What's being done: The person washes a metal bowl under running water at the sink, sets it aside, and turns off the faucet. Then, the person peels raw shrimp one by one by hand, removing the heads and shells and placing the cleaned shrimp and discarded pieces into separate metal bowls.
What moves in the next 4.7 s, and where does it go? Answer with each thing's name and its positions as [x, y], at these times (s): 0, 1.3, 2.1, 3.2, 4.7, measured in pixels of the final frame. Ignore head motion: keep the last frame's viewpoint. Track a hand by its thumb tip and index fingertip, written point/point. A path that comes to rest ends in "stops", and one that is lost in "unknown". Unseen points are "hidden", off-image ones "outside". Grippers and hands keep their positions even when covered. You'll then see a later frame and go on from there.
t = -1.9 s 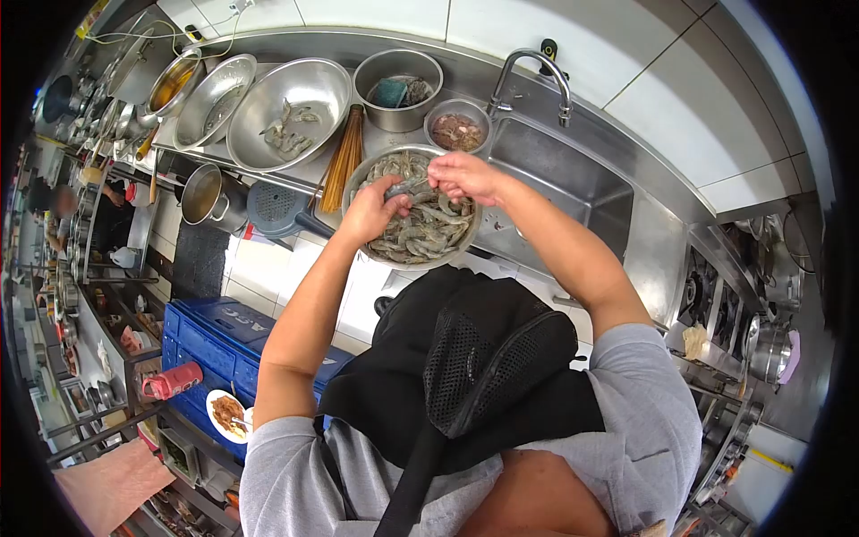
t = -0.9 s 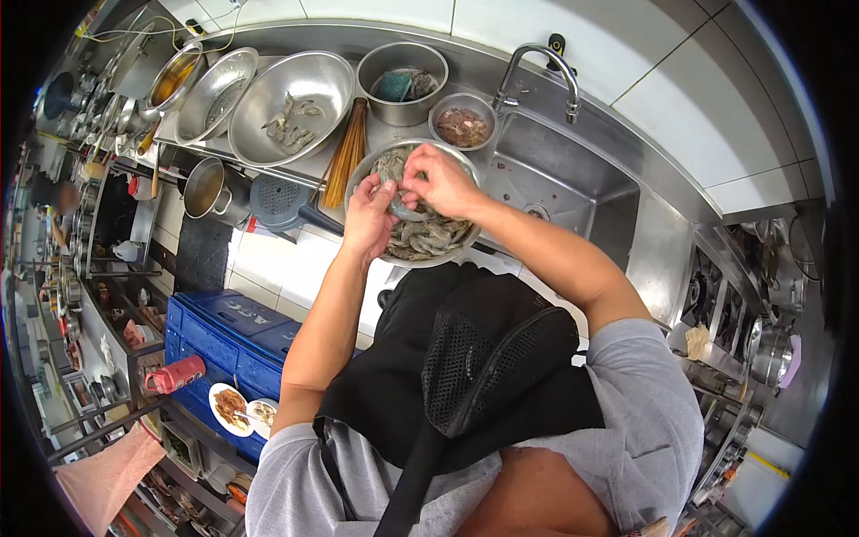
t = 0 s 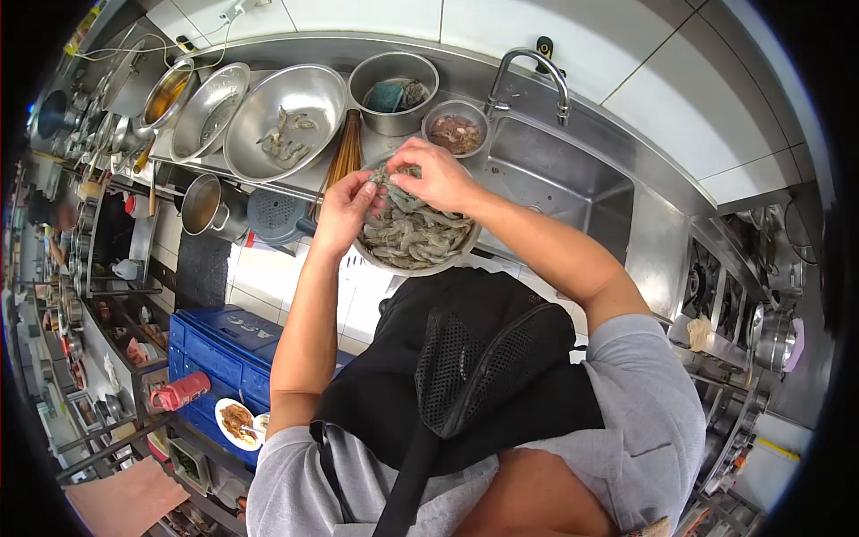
raw grey shrimp: hidden hidden [439, 199] [391, 197] [281, 117]
left hand: [374, 184]/[381, 180] [446, 207]/[443, 200] [435, 219]/[429, 207] [392, 199]/[390, 211] [299, 132]/[300, 122]
right hand: [395, 182]/[394, 173] [483, 151]/[472, 137] [463, 186]/[453, 180] [400, 204]/[405, 200] [453, 122]/[456, 120]

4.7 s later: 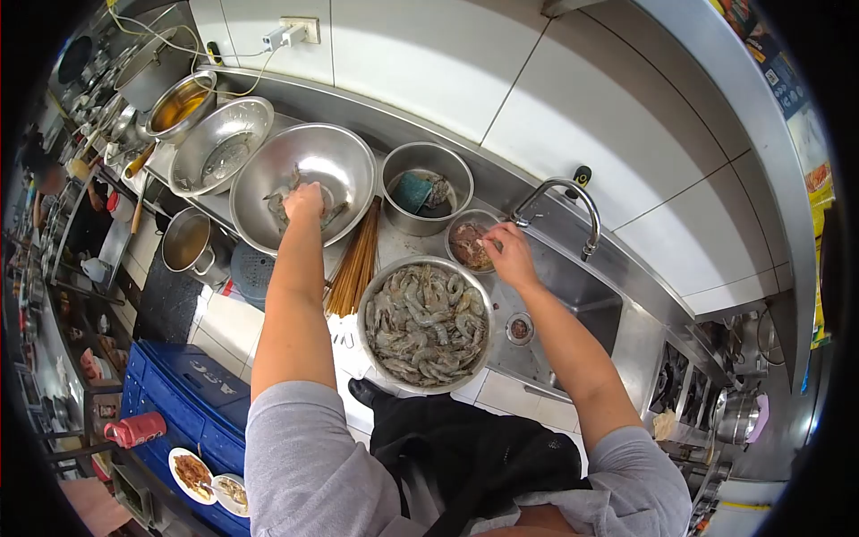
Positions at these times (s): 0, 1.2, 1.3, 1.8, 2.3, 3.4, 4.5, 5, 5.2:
raw grey shrimp: [298, 183] [452, 253] [456, 256] [469, 259] [363, 246] hidden hidden hidden hidden
raw grey shrimp: hidden hidden hidden hidden hidden [439, 291] [457, 288] [450, 278] [451, 305]
left hand: [315, 206]/[316, 193] [473, 224]/[477, 230] [475, 225]/[477, 231] [480, 238]/[477, 240] [377, 193]/[381, 197] [444, 299]/[436, 286] [458, 283]/[450, 280] [443, 275]/[447, 274] [448, 301]/[452, 296]
right hand: [486, 243]/[488, 241] [494, 244]/[491, 219] [488, 257]/[482, 233] [486, 254]/[484, 253] [488, 210]/[486, 206] [470, 278]/[463, 263] [460, 282]/[461, 283] [476, 289]/[477, 272] [460, 313]/[471, 292]

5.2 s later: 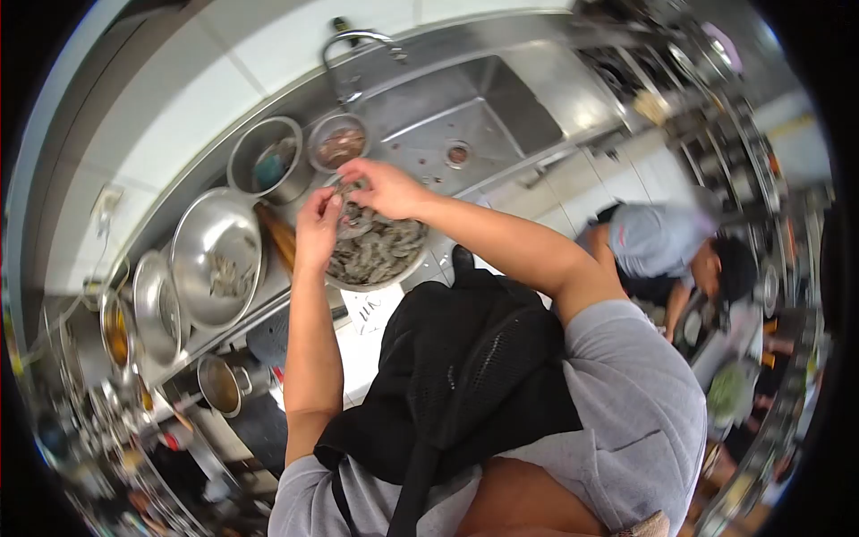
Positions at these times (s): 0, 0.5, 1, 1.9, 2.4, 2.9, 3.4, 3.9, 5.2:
raw grey shrimp: [344, 196] [374, 201] [372, 193] [338, 212] [291, 249] hidden hidden hidden hidden
left hand: [338, 197]/[340, 191] [368, 207]/[367, 201] [362, 202]/[360, 196] [341, 208]/[341, 208] [269, 216]/[275, 214] [199, 269]/[203, 264] [271, 229]/[265, 212] [354, 203]/[358, 191] [344, 220]/[346, 207]
right hand: [352, 193]/[342, 173] [375, 212]/[372, 199] [373, 210]/[380, 186] [349, 215]/[355, 212] [385, 168]/[387, 168] [289, 127]/[294, 129] [337, 124]/[328, 109] [366, 171]/[346, 151] [349, 227]/[358, 226]

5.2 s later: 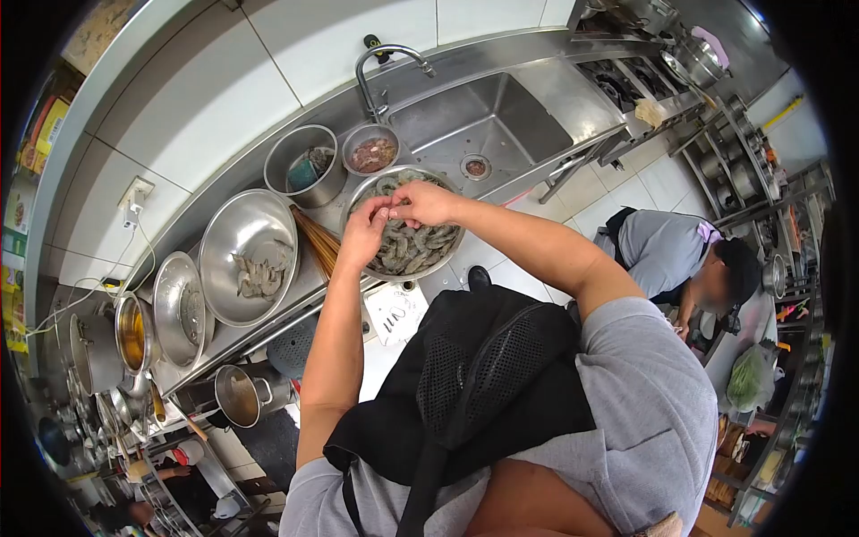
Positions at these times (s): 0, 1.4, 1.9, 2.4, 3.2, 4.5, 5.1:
raw grey shrimp: [389, 212] [590, 111] [693, 214] [697, 255] [693, 252] [535, 101] [418, 176]
left hand: [386, 209]/[387, 198] [595, 99]/[593, 99] [699, 204]/[698, 205] [700, 249]/[699, 255] [697, 248]/[696, 256] [535, 100]/[532, 100] [420, 177]/[414, 171]
right hand: [391, 215]/[398, 216] [636, 336]/[639, 336] [692, 291]/[689, 292] [687, 299]/[683, 301] [677, 310]/[674, 310] [579, 109]/[563, 95] [433, 165]/[429, 166]

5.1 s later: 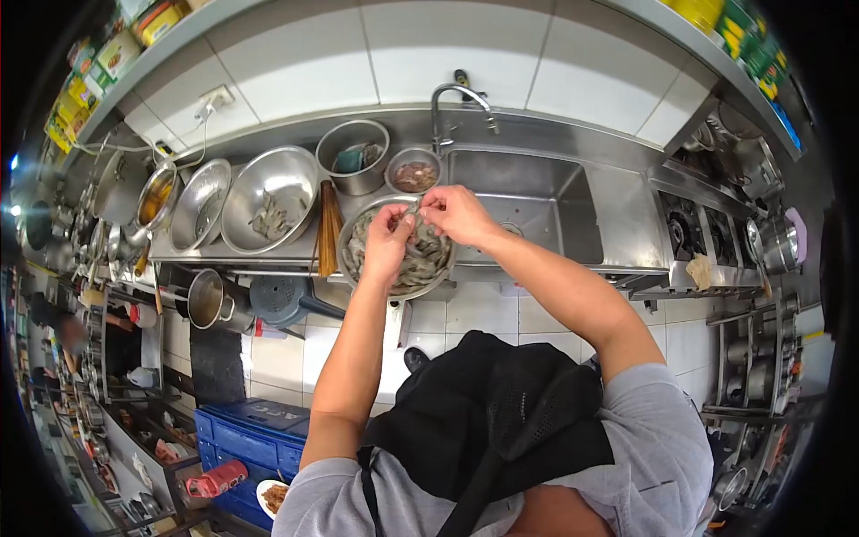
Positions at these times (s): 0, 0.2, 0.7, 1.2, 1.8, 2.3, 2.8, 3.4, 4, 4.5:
raw grey shrimp: [409, 215] [376, 215] [345, 240] hidden hidden hidden hidden hidden hidden hidden
left hand: [411, 217]/[411, 209] [377, 220]/[377, 214] [339, 222]/[342, 225] [264, 200]/[255, 207] [401, 236]/[397, 232] [379, 216]/[382, 210] [379, 212]/[371, 217] [381, 220]/[373, 222] stops
right hand: [425, 213]/[424, 212] [384, 215]/[389, 212] [373, 193]/[375, 195] [401, 125]/[398, 125] [425, 168]/[406, 159] [412, 210]/[395, 197] [382, 207]/[388, 212] [382, 216]/[377, 213] [389, 212]/[390, 212] [384, 216]/[388, 217]

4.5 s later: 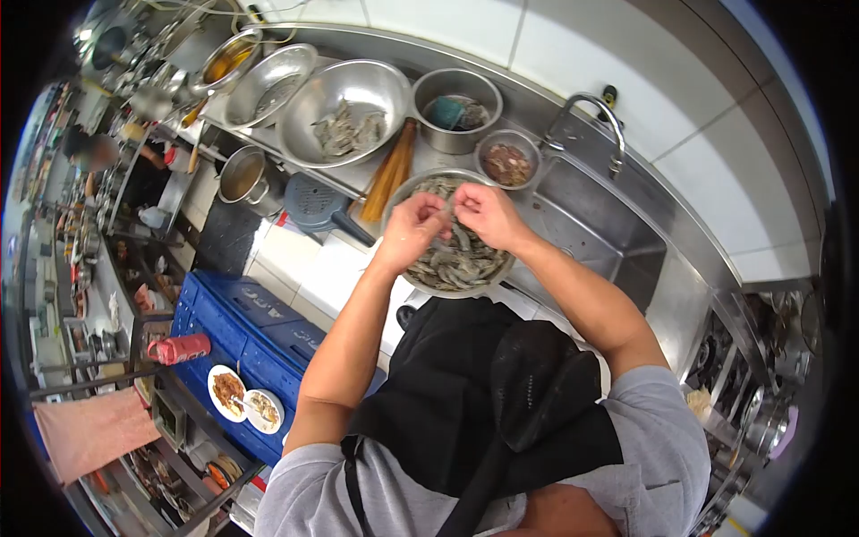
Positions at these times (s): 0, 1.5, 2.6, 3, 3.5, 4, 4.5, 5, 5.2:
raw grey shrimp: hidden hidden [429, 207] [445, 208] [419, 218] [439, 222] [447, 248] hidden hidden
left hand: [446, 214]/[447, 209] [318, 127]/[314, 121] [439, 214]/[432, 213] [448, 219]/[449, 213] [421, 219]/[429, 217] [436, 227]/[442, 223] [446, 244]/[452, 244] [413, 187]/[410, 168] [450, 259]/[448, 246]
right hand: [455, 210]/[459, 212] [473, 218]/[472, 214] [482, 210]/[475, 192] [452, 202]/[454, 208] [487, 206]/[487, 201] [453, 221]/[454, 214] [473, 198]/[474, 194] [491, 238]/[471, 222] [496, 236]/[482, 225]

